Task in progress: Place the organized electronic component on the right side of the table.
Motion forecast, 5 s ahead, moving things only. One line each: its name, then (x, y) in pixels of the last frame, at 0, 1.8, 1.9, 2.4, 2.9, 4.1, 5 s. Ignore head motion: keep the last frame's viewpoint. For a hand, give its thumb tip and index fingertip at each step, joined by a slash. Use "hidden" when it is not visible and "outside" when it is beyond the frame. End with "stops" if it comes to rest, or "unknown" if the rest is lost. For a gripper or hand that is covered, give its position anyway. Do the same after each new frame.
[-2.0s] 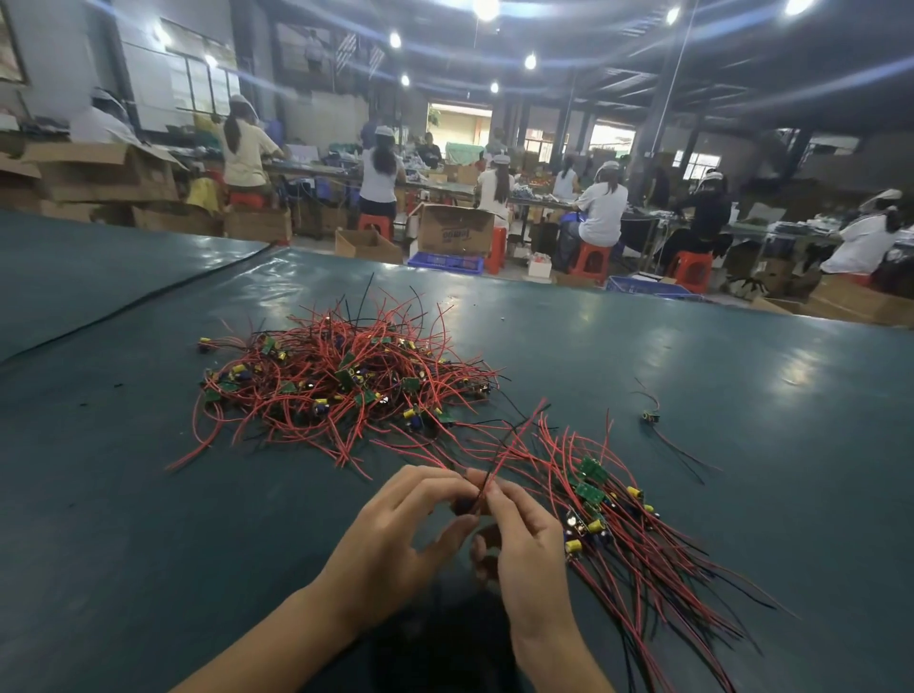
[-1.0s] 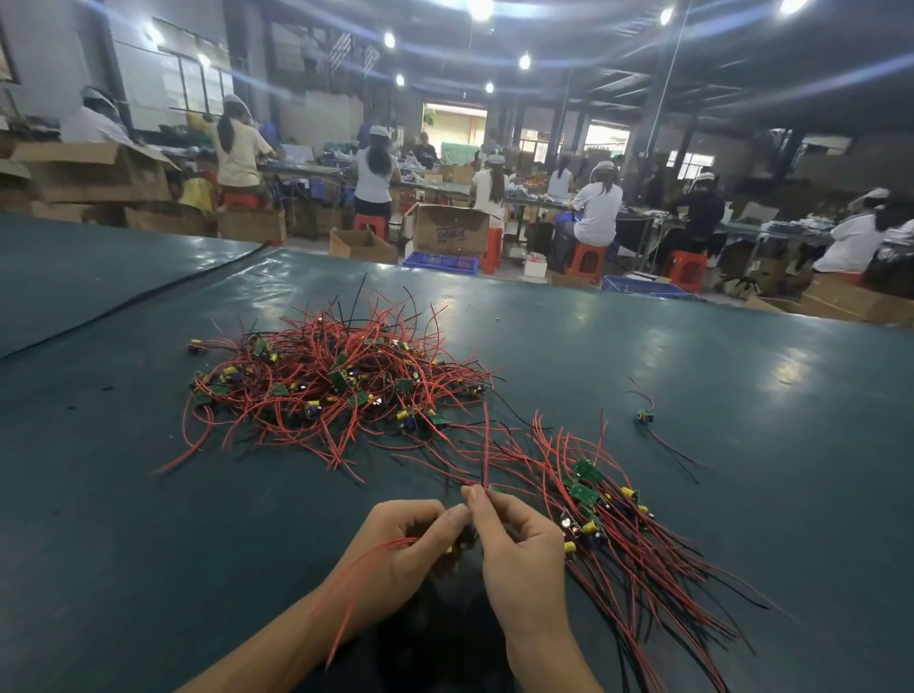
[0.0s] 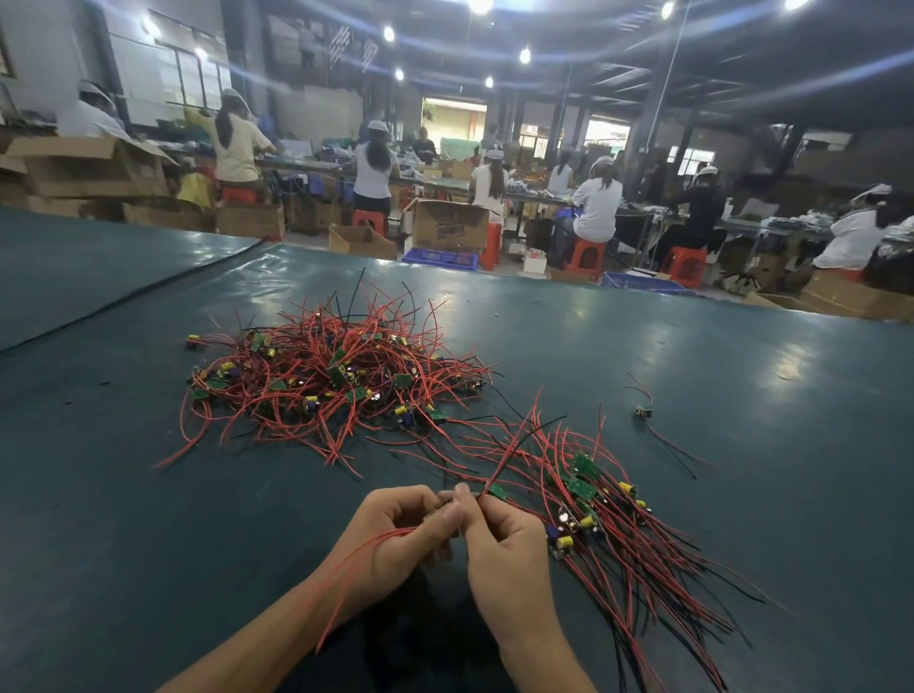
small green circuit board with red and black wires: (450, 526) (436, 473) (422, 464) (456, 508) (459, 511) (453, 517) (463, 534)
left hand: (468, 501)/(456, 540) (447, 492)/(460, 466) (436, 483)/(449, 464) (454, 492)/(462, 512) (459, 494)/(446, 540) (455, 505)/(447, 543) (465, 516)/(461, 553)
right hand: (455, 484)/(427, 510) (453, 491)/(448, 460) (465, 483)/(453, 499) (466, 471)/(438, 479) (555, 455)/(531, 459) (500, 474)/(485, 524) (467, 486)/(435, 519)

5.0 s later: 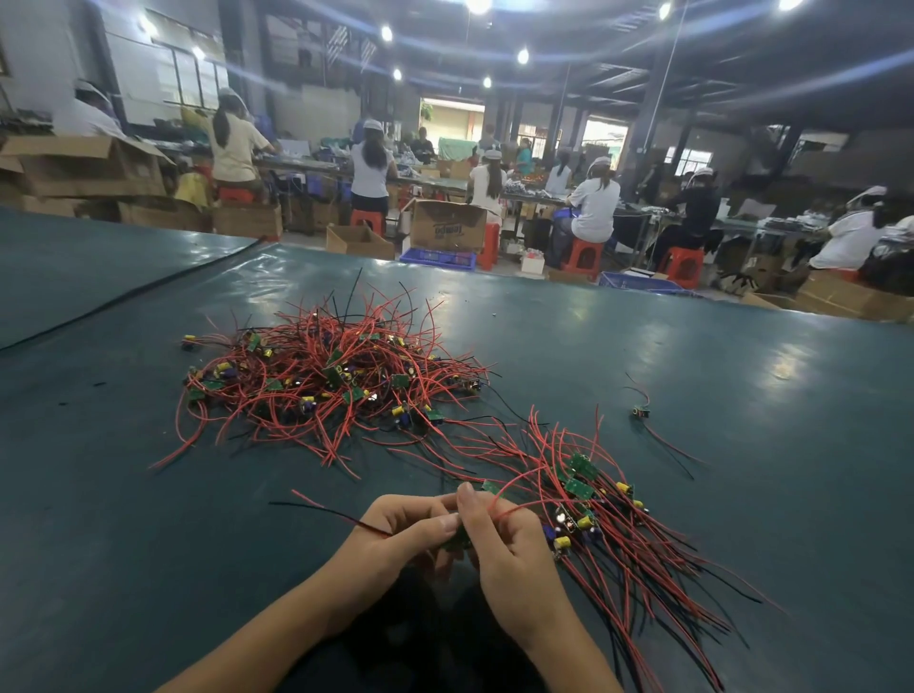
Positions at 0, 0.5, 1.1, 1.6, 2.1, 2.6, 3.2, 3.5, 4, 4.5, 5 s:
small green circuit board with red and black wires: (460, 534) (496, 500) (573, 488) stops
small green circuit board with red and black wires: (306, 404) (306, 404) (306, 404) (304, 413) (335, 463) (345, 476) (424, 478) (442, 457) (470, 466) hidden hidden
left hand: (462, 516)/(458, 554) (435, 485)/(437, 471) (369, 478)/(368, 438) (365, 473)/(367, 474) (431, 521)/(432, 523) (438, 520)/(439, 524) (484, 553)/(480, 534) (428, 470)/(457, 522) (430, 470)/(453, 447) (472, 539)/(489, 534) (448, 538)/(478, 512)
right hand: (464, 486)/(432, 520) (521, 464)/(483, 473) (538, 490)/(540, 489) (540, 477)/(541, 490) (536, 467)/(538, 480) (547, 490)/(533, 487) (449, 508)/(435, 497) (467, 495)/(451, 482) (454, 531)/(447, 529) (459, 540)/(434, 533) (423, 533)/(424, 496)

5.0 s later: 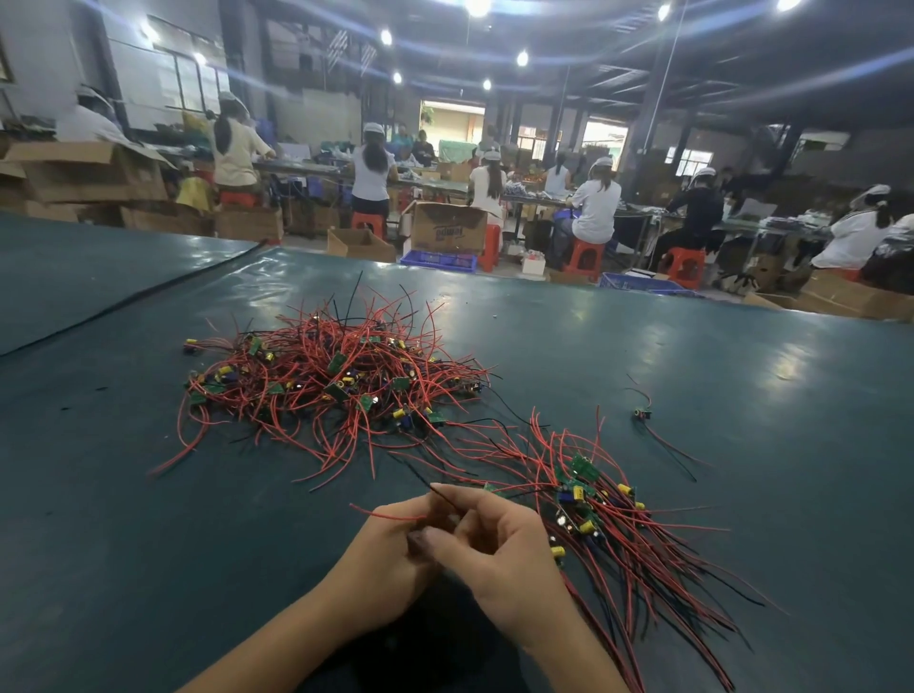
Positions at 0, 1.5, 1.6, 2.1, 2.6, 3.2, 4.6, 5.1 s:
small green circuit board with red and black wires: hidden (477, 524) (477, 524) (479, 541) (463, 533) (466, 517) (462, 501) (417, 479)
left hand: (449, 541)/(479, 514) (474, 508)/(479, 533) (475, 511)/(478, 532) (487, 534)/(477, 529) (452, 486)/(445, 555) (460, 486)/(487, 530) (461, 485)/(464, 522) (419, 463)/(427, 492)
right hand: (424, 535)/(425, 498) (487, 475)/(471, 521) (487, 474)/(472, 520) (479, 480)/(478, 557) (468, 483)/(471, 561) (470, 481)/(451, 546) (478, 474)/(451, 530) (500, 469)/(466, 513)

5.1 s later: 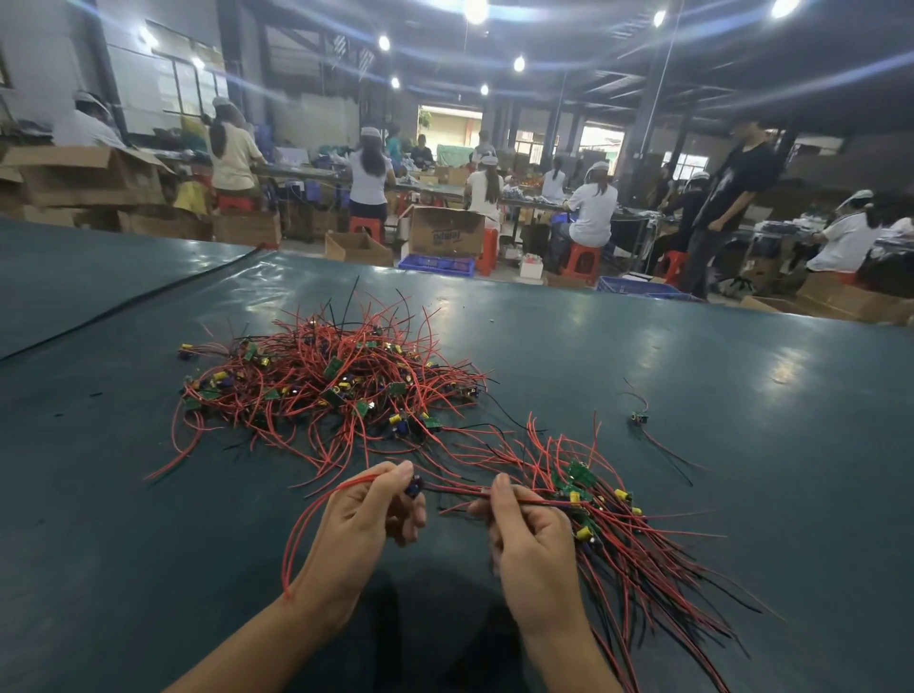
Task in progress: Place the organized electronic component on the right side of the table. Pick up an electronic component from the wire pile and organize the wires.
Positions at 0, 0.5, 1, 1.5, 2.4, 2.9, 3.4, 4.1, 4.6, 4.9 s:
small green circuit board with red and black wires: (413, 486) (406, 480) (446, 533) (475, 507) (440, 520) (424, 503) (430, 511) (514, 494) (544, 509) (563, 518)
left hand: (414, 470)/(423, 499) (407, 459)/(420, 507) (459, 491)/(470, 550) (478, 553)/(468, 544) (452, 486)/(448, 543) (435, 472)/(416, 532) (442, 487)/(425, 545) (411, 461)/(425, 505) (398, 501)/(375, 457) (382, 473)/(396, 479)
right hand: (496, 475)/(462, 520) (590, 472)/(499, 504) (456, 493)/(427, 544) (484, 481)/(457, 523) (451, 496)/(419, 543) (552, 471)/(543, 523) (533, 475)/(535, 530) (529, 474)/(497, 549) (594, 485)/(552, 502) (575, 485)/(536, 501)

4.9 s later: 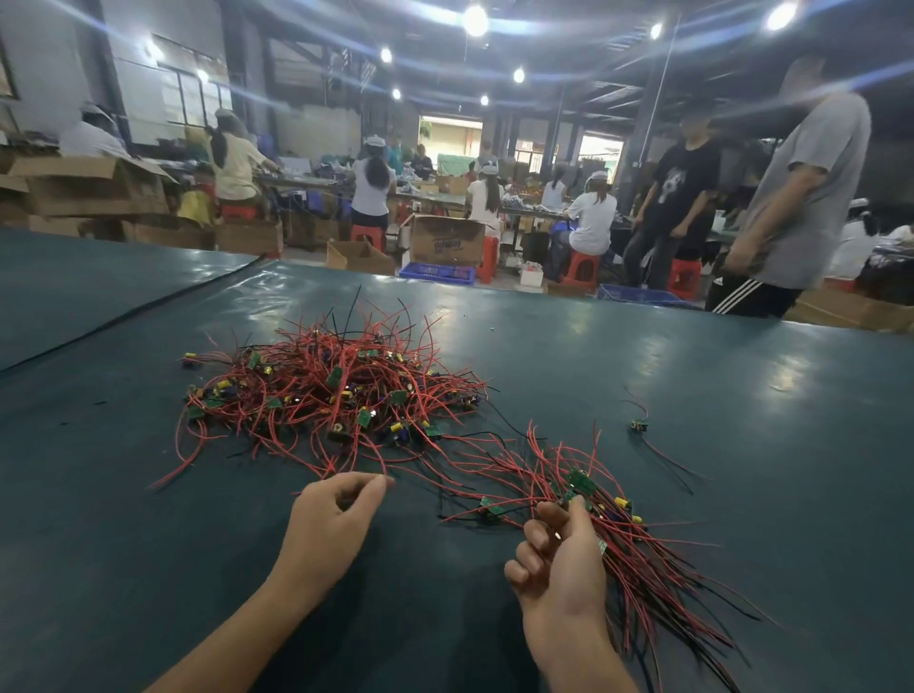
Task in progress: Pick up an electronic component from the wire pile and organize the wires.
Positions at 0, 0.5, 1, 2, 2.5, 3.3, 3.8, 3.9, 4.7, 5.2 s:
small green circuit board with red and black wires: (562, 525) (592, 540) stops
small green circuit board with red and black wires: (337, 430) (420, 500) (444, 513) (438, 496) (455, 506) (449, 525) (437, 519) (436, 514) (423, 507) (389, 477)
left hand: (382, 480)/(397, 486) (463, 518)/(425, 558) (490, 553)/(471, 602) (430, 501)/(441, 494) (439, 512)/(443, 497) (450, 512)/(466, 539) (461, 525)/(458, 519) (459, 521)/(453, 518) (449, 515)/(443, 509) (397, 463)/(419, 470)
right hand: (574, 492)/(535, 508) (491, 488)/(470, 510) (446, 531)/(446, 513) (464, 506)/(458, 483) (476, 491)/(468, 499) (459, 501)/(467, 514) (466, 496)/(448, 513) (469, 492)/(456, 513) (490, 483)/(469, 492) (555, 471)/(531, 480)

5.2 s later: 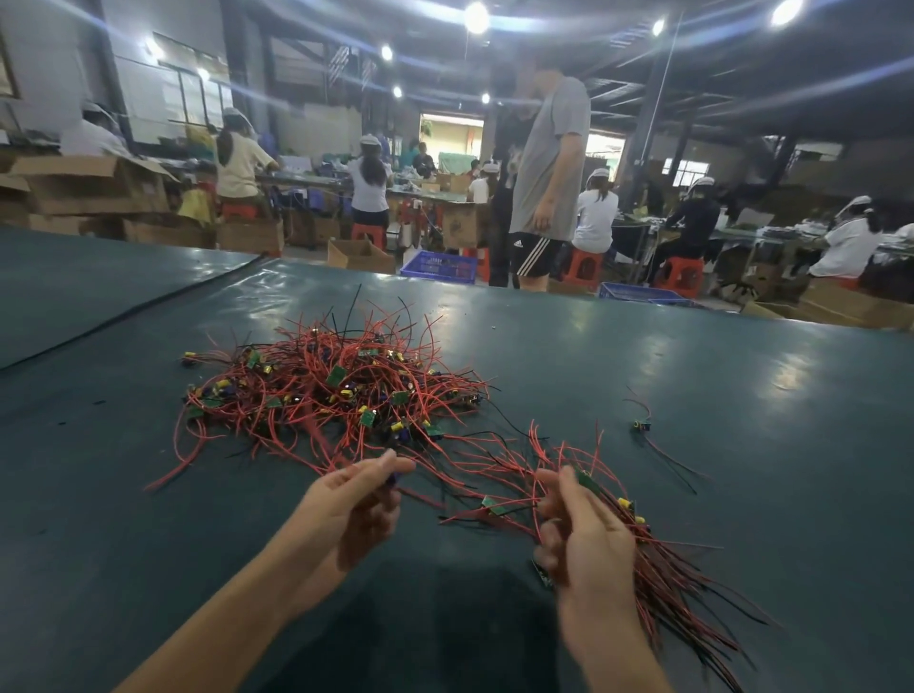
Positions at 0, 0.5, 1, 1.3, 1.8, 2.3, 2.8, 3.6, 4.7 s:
small green circuit board with red and black wires: (388, 479) (432, 550) (452, 517) (452, 516) (437, 522) (441, 522) (446, 513) (438, 525) hidden
left hand: (397, 464)/(419, 471) (462, 536)/(471, 523) (465, 556)/(459, 518) (463, 507)/(441, 554) (437, 507)/(451, 547) (453, 507)/(433, 564) (458, 507)/(443, 561) (444, 495)/(434, 570) (366, 497)/(355, 469)
right hand: (556, 472)/(532, 481) (435, 515)/(425, 507) (466, 498)/(457, 512) (459, 501)/(451, 510) (447, 506)/(427, 515) (497, 487)/(487, 506) (450, 497)/(429, 517) (450, 490)/(420, 553) (544, 499)/(540, 493)

